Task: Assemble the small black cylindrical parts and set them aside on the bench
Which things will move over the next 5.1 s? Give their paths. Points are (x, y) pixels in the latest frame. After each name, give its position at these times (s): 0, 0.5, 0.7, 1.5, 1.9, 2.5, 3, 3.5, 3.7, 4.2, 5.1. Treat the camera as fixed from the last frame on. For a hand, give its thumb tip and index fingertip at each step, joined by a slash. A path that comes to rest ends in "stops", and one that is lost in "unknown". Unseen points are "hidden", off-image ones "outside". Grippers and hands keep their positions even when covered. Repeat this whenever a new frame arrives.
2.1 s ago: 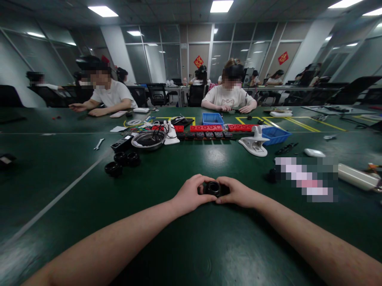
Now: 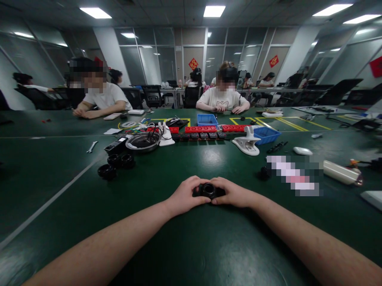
right hand: (212, 204)/(205, 192) (212, 203)/(206, 193) (212, 203)/(208, 193) (211, 207)/(206, 194) (213, 205)/(206, 195) (209, 205)/(211, 193) (211, 207)/(206, 191) (212, 202)/(207, 193) (212, 203)/(207, 193) (206, 200)/(213, 191) (213, 204)/(205, 194)

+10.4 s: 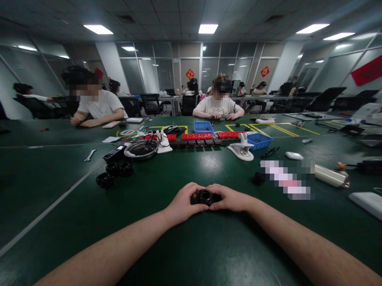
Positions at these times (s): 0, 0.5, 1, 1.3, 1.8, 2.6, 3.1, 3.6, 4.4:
right hand: (210, 210)/(203, 200) (209, 214)/(206, 200) (206, 218)/(204, 197) (211, 212)/(203, 200) (209, 213)/(208, 200) (210, 211)/(203, 200) (209, 213)/(206, 200) (204, 219)/(205, 199) (212, 213)/(206, 202)

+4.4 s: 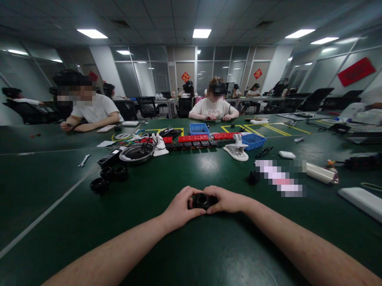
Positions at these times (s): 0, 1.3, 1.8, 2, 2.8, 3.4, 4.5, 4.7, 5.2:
right hand: (208, 215)/(202, 203) (206, 212)/(200, 203) (202, 215)/(205, 201) (196, 213)/(204, 200) (206, 213)/(199, 202) (196, 213)/(204, 199) (201, 216)/(205, 201) (196, 216)/(203, 201) (206, 214)/(199, 202)

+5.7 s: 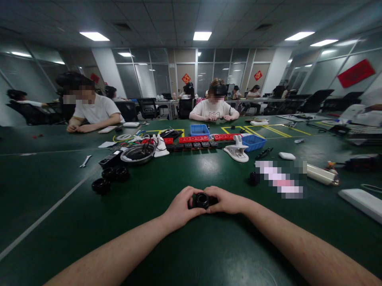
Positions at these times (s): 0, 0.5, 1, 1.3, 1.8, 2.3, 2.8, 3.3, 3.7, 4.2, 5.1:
right hand: (206, 213)/(201, 204) (197, 214)/(206, 201) (206, 213)/(200, 201) (208, 212)/(200, 202) (200, 214)/(206, 201) (206, 214)/(201, 203) (209, 212)/(201, 203) (202, 218)/(204, 201) (202, 219)/(199, 198) (208, 212)/(200, 202) (199, 213)/(206, 196)

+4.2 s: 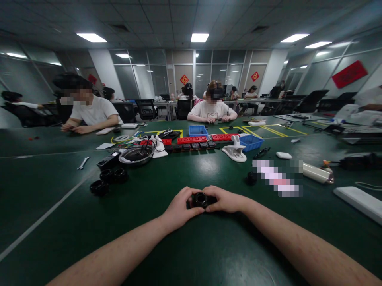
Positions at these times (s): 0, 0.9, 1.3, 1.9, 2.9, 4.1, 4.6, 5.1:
black cylindrical barrel part: (201, 199) (198, 197) (197, 198) (190, 197) (116, 189) (112, 189) (112, 189) hidden
black cylindrical ring part: (208, 200) (205, 198) (204, 200) (208, 189) (205, 190) (195, 197) (159, 191) (107, 177)
left hand: (202, 210)/(203, 195) (202, 208)/(199, 192) (201, 209)/(198, 201) (197, 205)/(194, 194) (122, 193)/(116, 181) (201, 208)/(199, 185) (165, 199)/(166, 186) (115, 180)/(109, 168)
right hand: (206, 212)/(199, 203) (197, 213)/(204, 196) (196, 209)/(195, 194) (206, 192)/(207, 185) (203, 197)/(201, 182) (205, 188)/(204, 172) (204, 190)/(202, 178) (203, 189)/(200, 183)

